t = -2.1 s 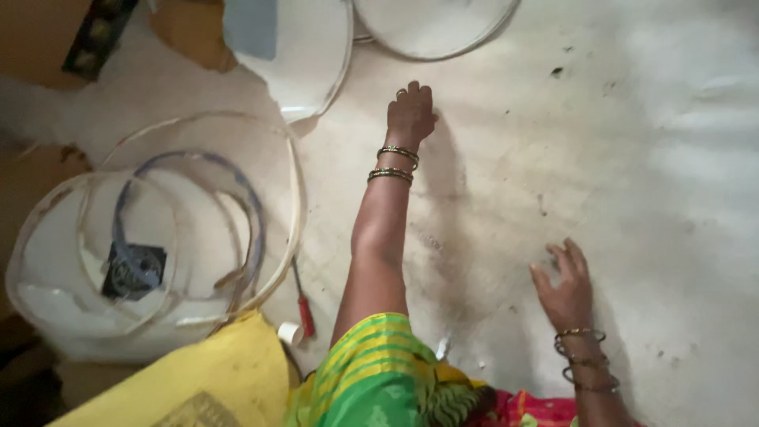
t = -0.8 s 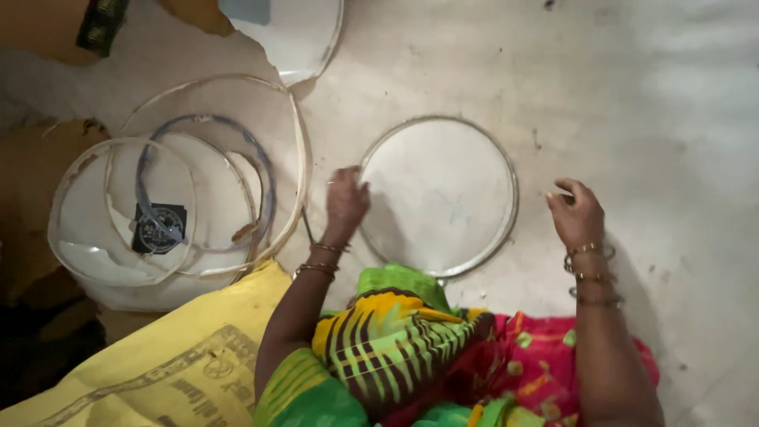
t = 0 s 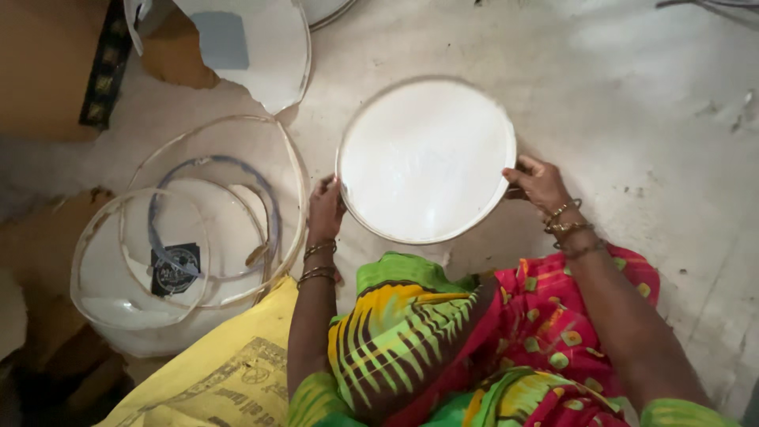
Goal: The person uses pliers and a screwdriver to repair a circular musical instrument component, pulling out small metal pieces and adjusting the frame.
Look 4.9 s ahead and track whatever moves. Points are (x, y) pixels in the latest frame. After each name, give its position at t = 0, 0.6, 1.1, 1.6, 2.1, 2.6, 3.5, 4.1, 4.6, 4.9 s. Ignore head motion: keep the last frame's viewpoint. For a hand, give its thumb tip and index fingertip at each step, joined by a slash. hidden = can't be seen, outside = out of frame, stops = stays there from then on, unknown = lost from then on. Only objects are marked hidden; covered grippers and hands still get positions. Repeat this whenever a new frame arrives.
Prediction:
white drumhead with metal rim: (426, 160) (535, 102) (544, 150) (533, 169) (495, 155) (407, 99) (404, 98) (400, 129) (380, 136) (365, 142)
red-handled pliers: hidden hidden hidden hidden outside outside (676, 415) (514, 333) (469, 281) (467, 265)
left hand: (337, 180)/(337, 175) (367, 122)/(372, 111) (359, 141)/(367, 127) (352, 144)/(360, 132) (355, 166)/(353, 141) (309, 133)/(316, 123) (284, 142)/(299, 134) (246, 146)/(265, 148) (242, 154)/(264, 156) (248, 156)/(266, 166)
right hand: (505, 170)/(502, 162) (636, 223)/(664, 185) (691, 233)/(697, 196) (697, 232)/(684, 205) (622, 222)/(621, 195) outside unknown

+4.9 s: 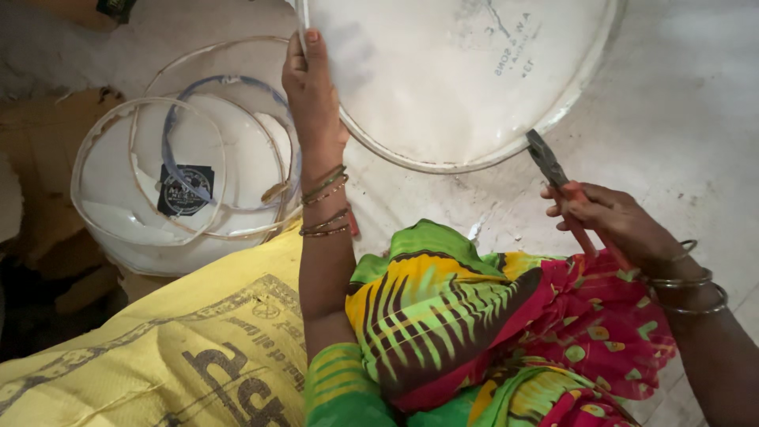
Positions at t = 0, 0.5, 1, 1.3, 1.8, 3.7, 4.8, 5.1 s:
white drumhead with metal rim: (459, 42) (495, 30) (611, 194) (549, 10) (425, 85) outside (492, 91) outside
red-handled pliers: (570, 195) (530, 182) (521, 174) (516, 171) (503, 194) (507, 171) (512, 183) (512, 161)
left hand: (310, 35)/(326, 55) (364, 52)/(364, 38) (564, 219)/(593, 215) (449, 53)/(467, 33) (357, 128)/(357, 122) (356, 41)/(349, 9) (405, 144)/(406, 117) (383, 38)/(376, 8)
right hand: (568, 203)/(549, 193) (518, 201)/(520, 204) (518, 180)/(512, 192) (507, 181)/(509, 193) (486, 209)/(491, 190) (500, 181)/(501, 181) (499, 196)/(499, 185) (498, 172)/(501, 178)

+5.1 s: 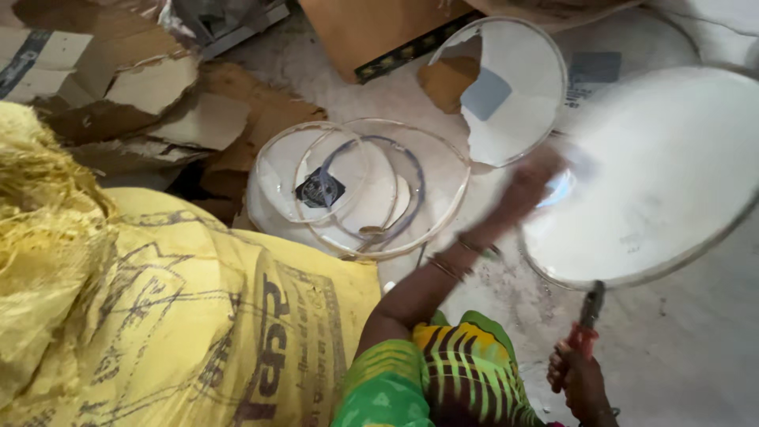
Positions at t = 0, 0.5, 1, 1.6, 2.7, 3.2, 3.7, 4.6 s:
white drumhead with metal rim: (646, 176) (667, 251) (602, 312) outside (595, 200) (745, 422) (572, 305) (740, 318)
red-handled pliers: (584, 331) (574, 351) (583, 368) hidden (595, 348) (566, 366) (533, 385) (585, 352)
left hand: (538, 191)/(547, 172) (561, 231)/(564, 211) (502, 322)/(505, 306) outside (525, 218)/(527, 195) (597, 392)/(664, 386) (509, 270)/(507, 272) (604, 297)/(624, 292)
right hand: (560, 345)/(558, 352) (556, 359)/(556, 362) (560, 378)/(567, 366) (568, 367)/(565, 373) (570, 367)/(573, 374) (576, 362)/(575, 368) (528, 390)/(533, 365) (563, 357)/(560, 364)

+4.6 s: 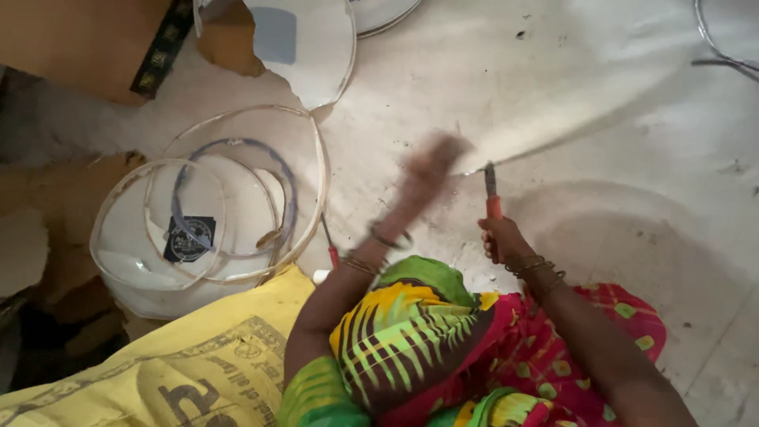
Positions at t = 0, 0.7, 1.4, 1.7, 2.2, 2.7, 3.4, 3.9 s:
white drumhead with metal rim: (563, 101) (451, 120) (477, 187) (467, 182) (461, 175) (463, 175) (447, 174) (448, 172)
red-handled pliers: (493, 205) (568, 215) (609, 180) (580, 183) (545, 177) (534, 181) (556, 159) (555, 145)
left hand: (462, 164)/(473, 148) (402, 144)/(364, 113) (488, 164)/(465, 157) (459, 153)/(434, 150) (421, 144)/(403, 142) (430, 138)/(406, 138) (439, 145)/(413, 144) (441, 143)/(417, 141)
right hand: (481, 222)/(483, 228) (573, 247)/(581, 221) (637, 190)/(661, 169) (631, 211)/(620, 165) (574, 225)/(561, 157) (529, 202)/(547, 165) (597, 175)/(606, 165) (597, 148)/(603, 99)

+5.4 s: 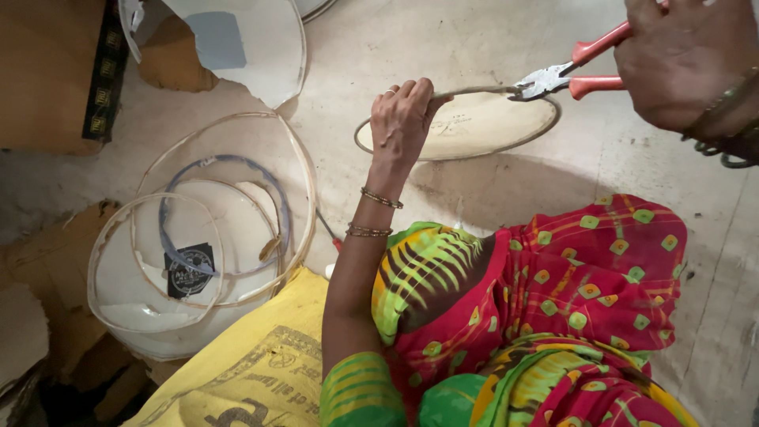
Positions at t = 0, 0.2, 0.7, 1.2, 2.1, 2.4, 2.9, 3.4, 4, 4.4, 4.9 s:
white drumhead with metal rim: (459, 123) (460, 122) (452, 133) (451, 141) (439, 122) (434, 125) (425, 113) (438, 123) (417, 131) (423, 126) (436, 129)
red-handled pliers: (579, 70) (576, 73) (532, 107) (532, 120) (502, 89) (500, 93) (496, 58) (522, 79) (477, 109) (527, 138) (533, 146)
left hand: (450, 96)/(423, 101) (448, 96)/(422, 101) (414, 118)/(388, 123) (407, 122)/(385, 130) (386, 105)/(371, 121) (384, 101)/(367, 117) (391, 90)/(373, 113) (401, 105)/(381, 117) (360, 121)/(352, 136) (354, 122)/(346, 139) (374, 127)/(365, 137)
right hand: (640, 67)/(663, 64) (660, 79)/(668, 70) (603, 118)/(560, 77) (589, 150)/(537, 97) (535, 121)/(518, 60) (534, 128)/(515, 61) (545, 74)/(511, 28) (585, 113)/(536, 47) (493, 142)/(484, 84) (517, 173)/(514, 151) (527, 174)/(520, 156)

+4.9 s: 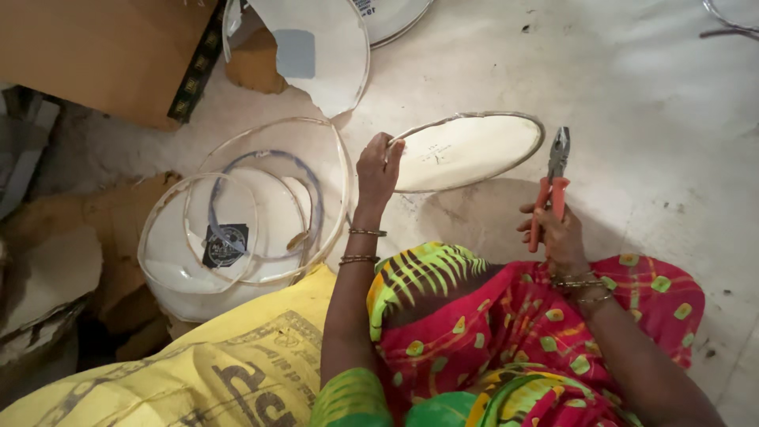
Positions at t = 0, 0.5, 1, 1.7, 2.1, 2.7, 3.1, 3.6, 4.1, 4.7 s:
white drumhead with metal rim: (457, 152) (456, 154) (460, 149) (497, 97) (498, 75) (451, 146) (493, 177) (540, 178) (497, 173) (496, 178)
red-handled pliers: (553, 185) (539, 195) (568, 187) (586, 191) (597, 174) (494, 171) (556, 191) (663, 160) (728, 184) (626, 168)
left hand: (401, 141)/(393, 149) (404, 147)/(396, 151) (405, 142)/(401, 144) (355, 102)/(367, 124) (367, 100)/(380, 111) (458, 149)/(410, 111) (446, 121)/(426, 86) (486, 127)/(489, 121) (486, 131)/(486, 124) (506, 142)/(503, 135)
right hand: (541, 210)/(540, 193) (528, 214)/(531, 203) (550, 200)/(562, 187) (588, 185)/(586, 178) (592, 179)/(599, 166) (467, 211)/(491, 174) (538, 225)/(545, 182) (629, 171)/(663, 164) (687, 211)/(701, 179) (650, 200)/(640, 177)

